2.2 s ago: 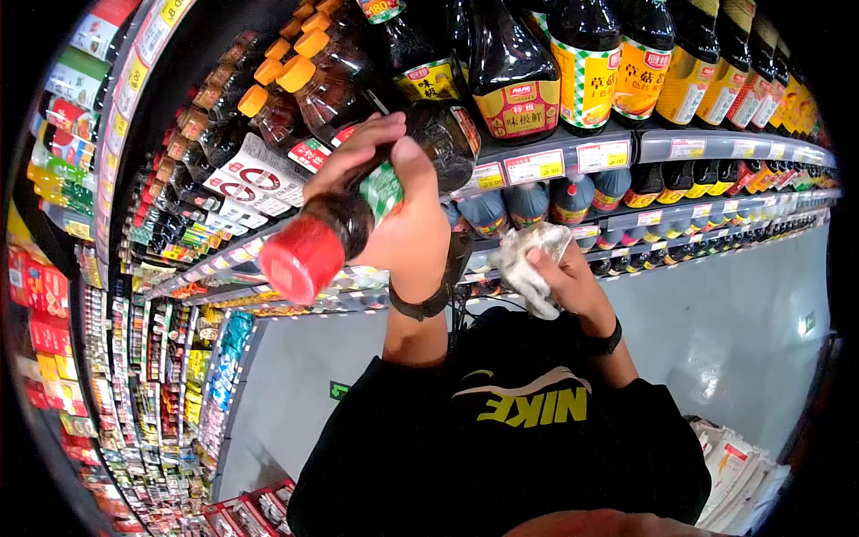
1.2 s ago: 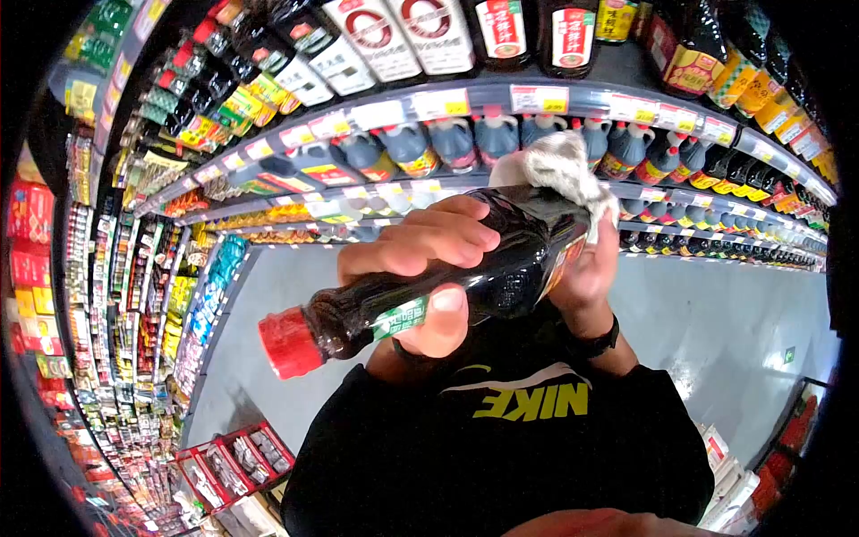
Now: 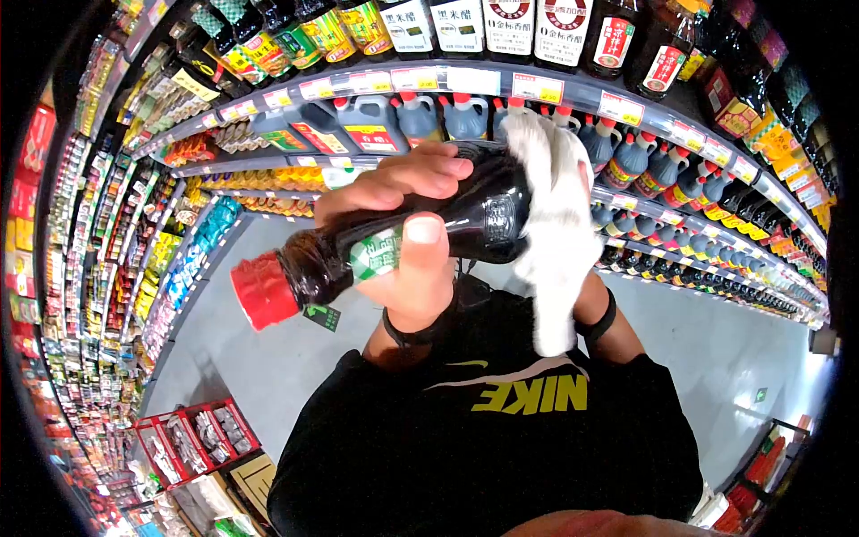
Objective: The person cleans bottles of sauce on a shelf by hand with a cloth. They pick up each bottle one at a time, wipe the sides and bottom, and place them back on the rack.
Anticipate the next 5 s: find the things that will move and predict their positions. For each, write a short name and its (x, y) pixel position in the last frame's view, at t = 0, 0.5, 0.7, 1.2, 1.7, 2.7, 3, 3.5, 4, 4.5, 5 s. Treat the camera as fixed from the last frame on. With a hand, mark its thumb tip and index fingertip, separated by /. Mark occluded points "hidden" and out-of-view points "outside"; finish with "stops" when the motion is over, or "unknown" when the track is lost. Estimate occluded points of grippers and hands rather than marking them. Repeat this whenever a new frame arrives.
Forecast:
red-capped soy sauce bottle: (423, 231) (459, 262) (467, 274) (522, 221) (620, 170) (730, 152) (746, 151) (723, 101) (697, 56) (694, 50) (699, 68)
white cloth: (557, 222) (518, 170) (535, 178) (606, 152) (709, 199) (715, 204) (732, 203) (732, 182) (719, 181) (733, 184) (731, 194)
left hand: (426, 220)/(374, 190) (391, 302)/(372, 242) (401, 312)/(382, 252) (526, 235)/(480, 171) (694, 164)/(673, 129) (775, 179)/(771, 135) (787, 187)/(785, 136) (793, 132)/(761, 74) (760, 85)/(749, 45) (754, 72)/(745, 40) (750, 63)/(744, 23)
right hand: (510, 234)/(524, 180) (590, 157)/(535, 152) (619, 170)/(560, 158) (669, 204)/(629, 162) (691, 242)/(691, 163) (730, 170)/(705, 149) (744, 178)/(711, 143) (732, 160)/(719, 138) (736, 173)/(716, 153) (750, 187)/(725, 158) (737, 198)/(725, 169)

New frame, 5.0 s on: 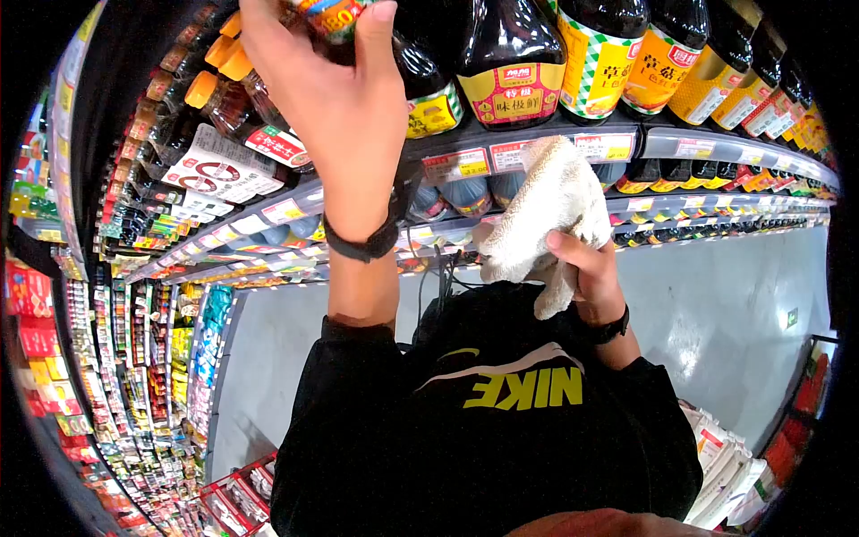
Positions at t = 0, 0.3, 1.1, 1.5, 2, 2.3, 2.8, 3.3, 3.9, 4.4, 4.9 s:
red-capped soy sauce bottle: (403, 67) (418, 80) (385, 67) stops
white cloth: (550, 222) (547, 233) (413, 328) (356, 412) (334, 444) (331, 452) (349, 441) (411, 409) (576, 320) (573, 273) (602, 268)
left hand: (400, 1)/outside outside (371, 332)/(377, 328) (327, 340)/(302, 317) (313, 377)/(286, 369) (302, 383)/(282, 381) (316, 368)/(300, 367) (379, 323)/(372, 322) (525, 253)/(529, 232) (541, 211)/(542, 197) (567, 207)/(574, 182)
right hand: (551, 233)/(549, 173) (542, 256)/(544, 184) (423, 309)/(453, 190) (356, 400)/(340, 295) (337, 443)/(309, 354) (333, 452)/(308, 361) (358, 453)/(329, 352) (427, 417)/(388, 319) (588, 317)/(532, 237) (582, 265)/(543, 197) (607, 254)/(574, 189)

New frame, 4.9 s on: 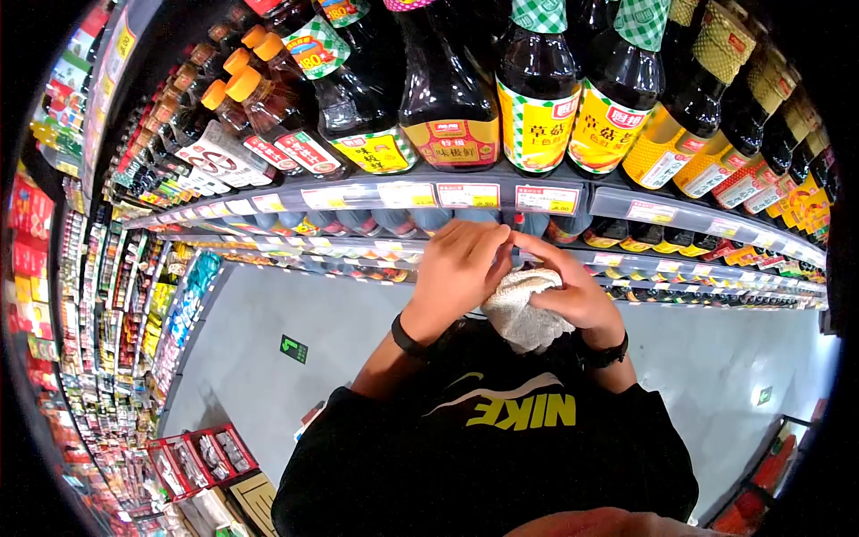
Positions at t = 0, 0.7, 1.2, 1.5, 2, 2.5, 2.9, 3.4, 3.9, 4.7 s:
white cloth: (523, 310) (540, 310) (539, 304) (530, 315) (494, 283) (480, 282) (479, 272) (556, 265) (573, 265) (570, 268)
pink-necked sauce bottle with yellow cap: (446, 94) (446, 94) (446, 94) (446, 94) (446, 94) (446, 94) (446, 94) (446, 94) (436, 77) (402, 114)
left hand: (500, 248)/(505, 227) (516, 243)/(522, 230) (492, 231)/(495, 215) (503, 246)/(500, 233) (454, 241)/(436, 251) (462, 302)/(461, 284) (453, 273)/(458, 248) (440, 47)/(364, 4) (455, 10)/(414, 7) (427, 43)/(413, 67)
right hand: (531, 298)/(512, 233) (546, 305)/(525, 238) (550, 299)/(516, 227) (543, 306)/(507, 238) (504, 274)/(491, 252) (474, 281)/(497, 279) (483, 294)/(489, 255) (579, 252)/(554, 235) (590, 257)/(564, 246) (592, 255)/(564, 244)

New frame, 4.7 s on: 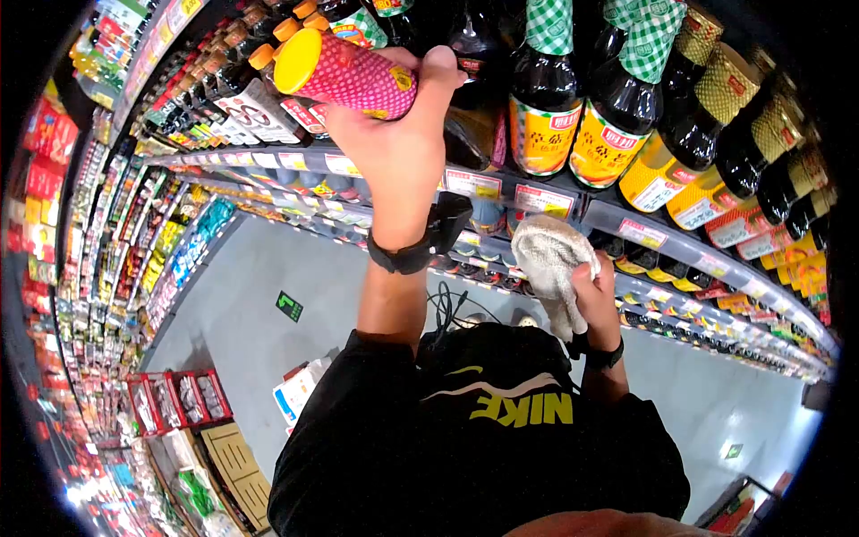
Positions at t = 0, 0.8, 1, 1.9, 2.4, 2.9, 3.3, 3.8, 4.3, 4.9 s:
white cloth: (554, 268) (510, 286) (478, 280) (381, 330) (370, 289) (462, 337) (376, 283) (371, 343) (454, 327) (405, 282)
pink-necked sauce bottle with yellow cap: (423, 105) (322, 143) (289, 222) (269, 325) (275, 335) (260, 317) (264, 325) (263, 308) (256, 286) (262, 295)
left hand: (449, 51)/(434, 70) (302, 96)/(285, 101) (223, 200)/(231, 186) (231, 367)/(226, 345) (261, 369)/(245, 352) (229, 345)/(227, 327) (242, 354)/(234, 336) (225, 310)/(239, 297) (210, 285)/(227, 262) (200, 295)/(213, 283)
right hand: (575, 259)/(554, 246) (546, 271)/(542, 235) (531, 250)/(507, 206) (415, 346)/(410, 262) (364, 306)/(374, 274) (387, 324)/(398, 287) (371, 278)/(376, 245) (347, 288)/(355, 252) (362, 299)/(404, 236) (343, 332)/(428, 235)

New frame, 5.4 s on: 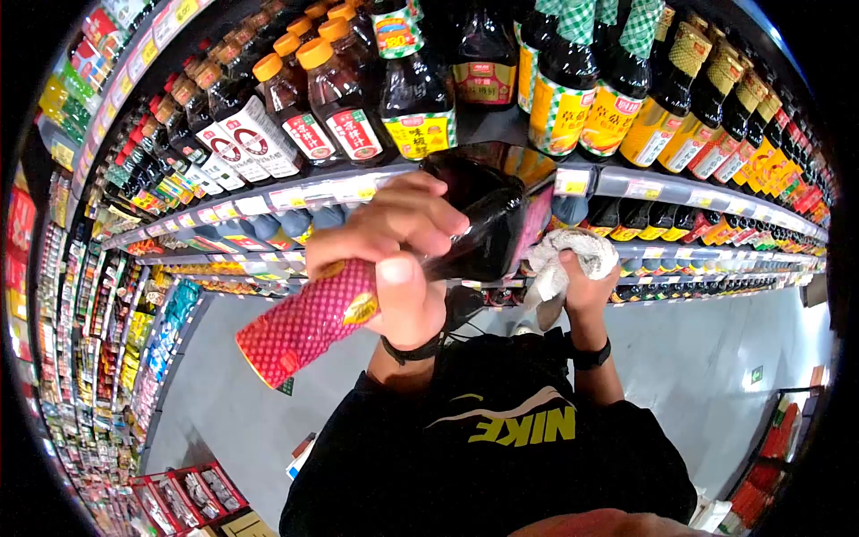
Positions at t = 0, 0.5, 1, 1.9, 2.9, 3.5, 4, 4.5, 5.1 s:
white cloth: (566, 260) (603, 235) (589, 230) (604, 232) (649, 266) (650, 253) (541, 238) (500, 292) (483, 303)
pink-necked sauce bottle with yellow cap: (427, 244) (458, 143) (476, 88) (489, 59) hidden (493, 97) stops
yellow-label bottle with green checkered neck: (564, 87) (564, 87) (564, 87) (564, 87) (544, 99) (520, 247) (433, 314) (367, 333) (375, 353)
left hand: (383, 266)/(380, 241) (505, 70)/(483, 74) (516, 40)/(494, 45) (515, 10)/outside (618, 64)/(602, 55) (620, 208)/(577, 190) (424, 357)/(399, 331) (280, 372)/(294, 346) (285, 425)/(285, 395)
right hand: (558, 247)/(570, 229) (600, 219)/(604, 204) (584, 218)/(588, 201) (605, 221)/(604, 203) (673, 239)/(646, 229) (686, 249)/(650, 214) (549, 216)/(528, 198) (490, 320)/(498, 258) (529, 259)/(468, 228)

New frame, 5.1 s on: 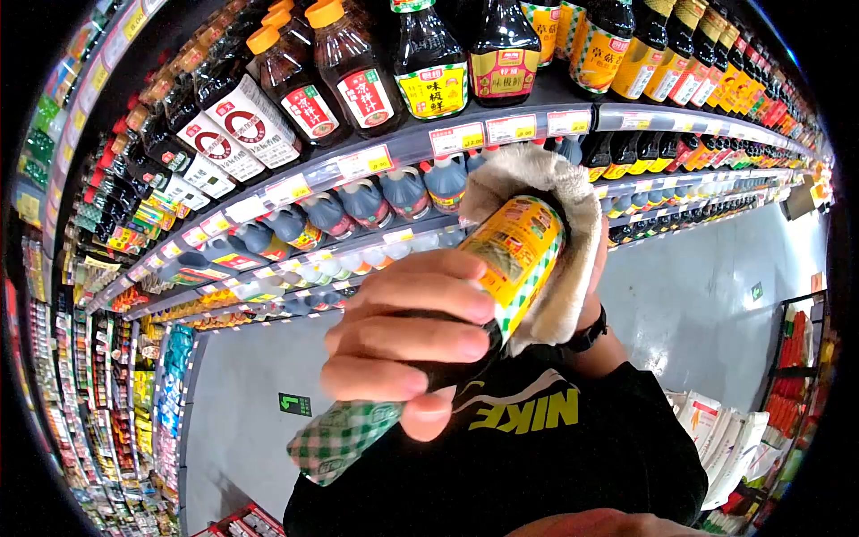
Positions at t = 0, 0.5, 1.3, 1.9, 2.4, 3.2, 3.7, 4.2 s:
white cloth: (557, 228) (536, 271) (609, 227) (626, 185) (651, 168) (656, 165) (663, 177) (669, 181)
yellow-label bottle with green checkered neck: (463, 309) (440, 293) (543, 249) (595, 138) (603, 61) (568, 27) (569, 25) (582, 21)
left hand: (416, 417)/(413, 374) (390, 387)/(376, 350) (554, 300)/(545, 278) (638, 146)/(600, 82) (642, 33)/(625, 16) outside outside outside
right hand: (590, 176)/(527, 157) (572, 214)/(527, 192) (646, 164)/(600, 130) (624, 150)/(621, 139) (649, 142)/(644, 135) (649, 151)/(645, 141) (660, 158)/(657, 150) (666, 160)/(661, 153)

